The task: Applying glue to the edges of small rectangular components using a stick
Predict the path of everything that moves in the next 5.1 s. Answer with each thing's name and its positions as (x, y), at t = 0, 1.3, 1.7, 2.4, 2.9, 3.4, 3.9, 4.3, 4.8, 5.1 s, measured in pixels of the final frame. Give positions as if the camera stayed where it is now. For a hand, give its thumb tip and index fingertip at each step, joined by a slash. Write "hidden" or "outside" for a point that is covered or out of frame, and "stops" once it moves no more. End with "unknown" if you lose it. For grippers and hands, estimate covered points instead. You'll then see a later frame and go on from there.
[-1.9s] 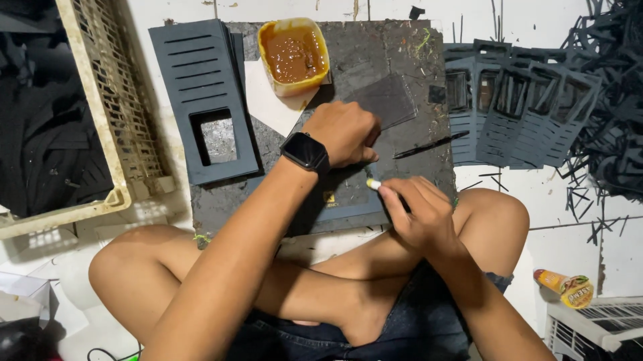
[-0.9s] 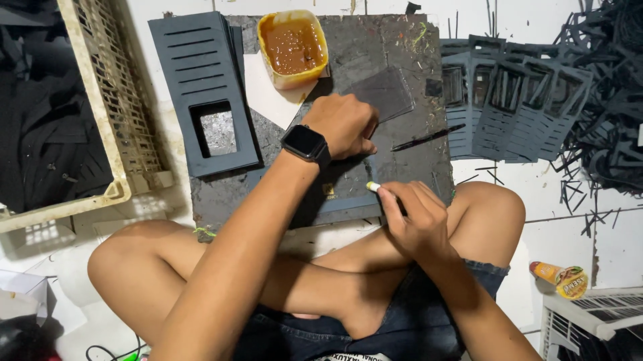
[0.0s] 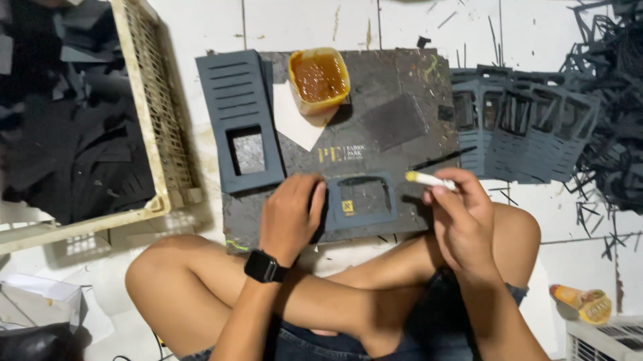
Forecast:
white glue applicator stick with yellow tip: (429, 179) (377, 123) (385, 167) (357, 128) (407, 217) (353, 202) (338, 198) (338, 218) (337, 227) (359, 225)
left hand: (321, 187)/(321, 180) (313, 188)/(310, 184) stops
right hand: (436, 187)/(438, 173) (390, 108)/(385, 118) (404, 151)/(393, 163) (369, 124)/(368, 120) (422, 201)/(403, 212) (358, 211)/(358, 200) (342, 204)/(340, 196) (343, 224)/(339, 218) (344, 235)/(338, 231) (364, 236)/(359, 232)

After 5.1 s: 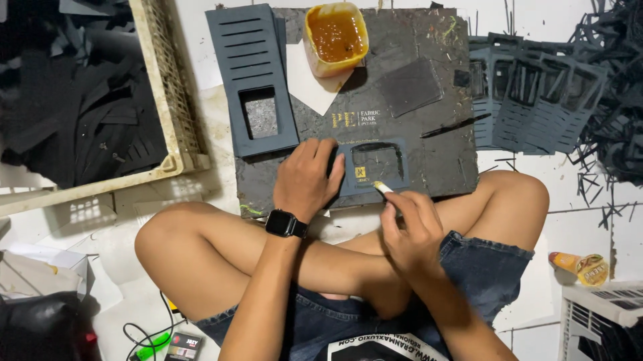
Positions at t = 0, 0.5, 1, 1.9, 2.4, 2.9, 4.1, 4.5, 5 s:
white glue applicator stick with yellow tip: (385, 190) (406, 189) (399, 192) (410, 191) (422, 189) (409, 194) (420, 188) (460, 146) (369, 25)
right hand: (390, 201)/(385, 196) (410, 202)/(406, 197) (402, 204)/(398, 199) (414, 197)/(414, 192) (426, 193)/(430, 183) (407, 193)/(411, 191) (421, 194)/(423, 193) (465, 159)/(476, 146) (368, 27)/(370, 20)

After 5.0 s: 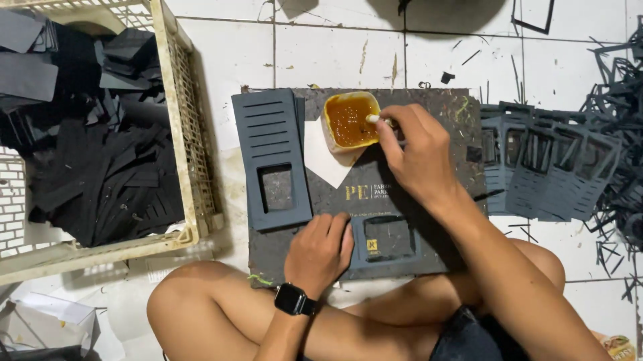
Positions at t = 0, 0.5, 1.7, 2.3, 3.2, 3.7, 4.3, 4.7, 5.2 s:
white glue applicator stick with yellow tip: (380, 119) (387, 164) (367, 240) (365, 224) (392, 266) (452, 259) (455, 211) (457, 220) (457, 220)
right hand: (378, 121)/(381, 115) (396, 160)/(396, 160) (373, 242)/(372, 241) (369, 224)/(368, 226) (395, 268)/(395, 269) (458, 266)/(460, 265) (451, 220)/(467, 215) (451, 216)/(474, 208) (398, 181)/(410, 165)

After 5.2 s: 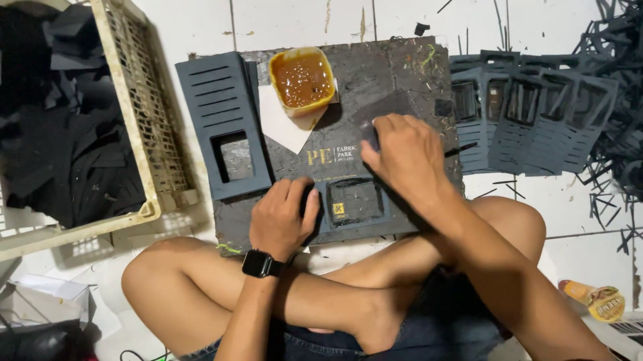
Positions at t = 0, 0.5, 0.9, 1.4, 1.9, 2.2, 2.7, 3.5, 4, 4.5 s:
clear plastic window sheet: (389, 115) (416, 109) (390, 216) (361, 233) (356, 214) stops
left hand: (314, 190)/(309, 183) (308, 193)/(306, 186) (320, 236)/(314, 220) (335, 274)/(336, 268) (336, 249)/(333, 249) (331, 245)/(332, 244) (332, 237)/(326, 242) (332, 237)/(326, 246) (333, 237)/(325, 249) (329, 238)/(322, 252)
right hand: (368, 145)/(380, 127) (462, 109)/(455, 110) (461, 224)/(455, 224) (396, 257)/(388, 247) (390, 236)/(390, 234) (388, 232)/(386, 233) (387, 226)/(387, 235) (383, 224)/(388, 238) stops

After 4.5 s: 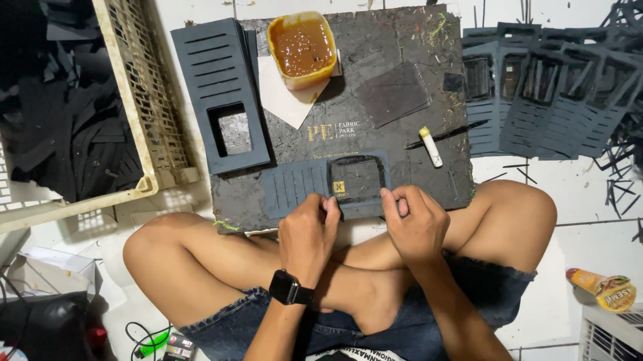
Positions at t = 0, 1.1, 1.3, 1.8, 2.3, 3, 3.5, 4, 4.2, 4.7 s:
left hand: (331, 201)/(324, 214) (318, 153)/(303, 155) (316, 152)/(299, 156) (314, 158)/(306, 153) (327, 190)/(315, 164) (376, 146)/(365, 126) (372, 149)/(364, 120) (351, 138)/(339, 131) (325, 148)/(312, 148) (326, 151)/(311, 151)
right hand: (384, 190)/(392, 203) (334, 178)/(317, 171) (332, 189)/(317, 184) (354, 209)/(335, 195) (386, 210)/(371, 193) (394, 185)/(380, 169) (388, 204)/(377, 188) (393, 204)/(375, 186) (378, 192)/(359, 173) (367, 177)/(351, 157)

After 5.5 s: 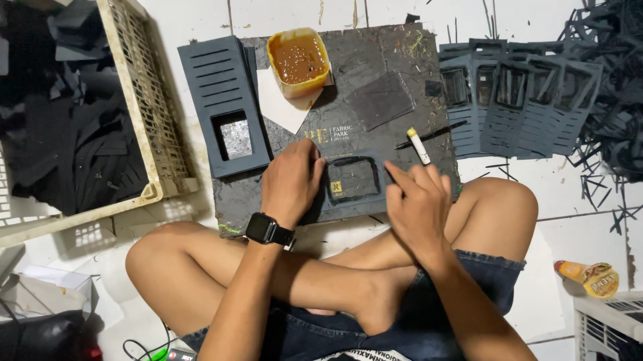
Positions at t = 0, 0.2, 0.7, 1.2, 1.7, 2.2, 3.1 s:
blue-gray slotted wallet panel with window: (325, 187) (325, 187) (325, 187) (325, 187) (325, 187) (318, 183) (428, 253)
clear plastic window sheet: (353, 179) (353, 179) (353, 179) (353, 179) (353, 179) (345, 176) (419, 216)
left hand: (321, 160)/(312, 163) (312, 159)/(312, 155) (312, 182)/(309, 163) (314, 183)/(311, 164) (311, 198)/(312, 171) (302, 188)/(302, 156) (388, 263)/(388, 242)
right hand: (398, 185)/(382, 166) (412, 210)/(400, 190) (401, 239)/(395, 226) (396, 236)/(391, 222) (392, 233)/(386, 220) (390, 234)/(386, 221) (442, 273)/(433, 260)

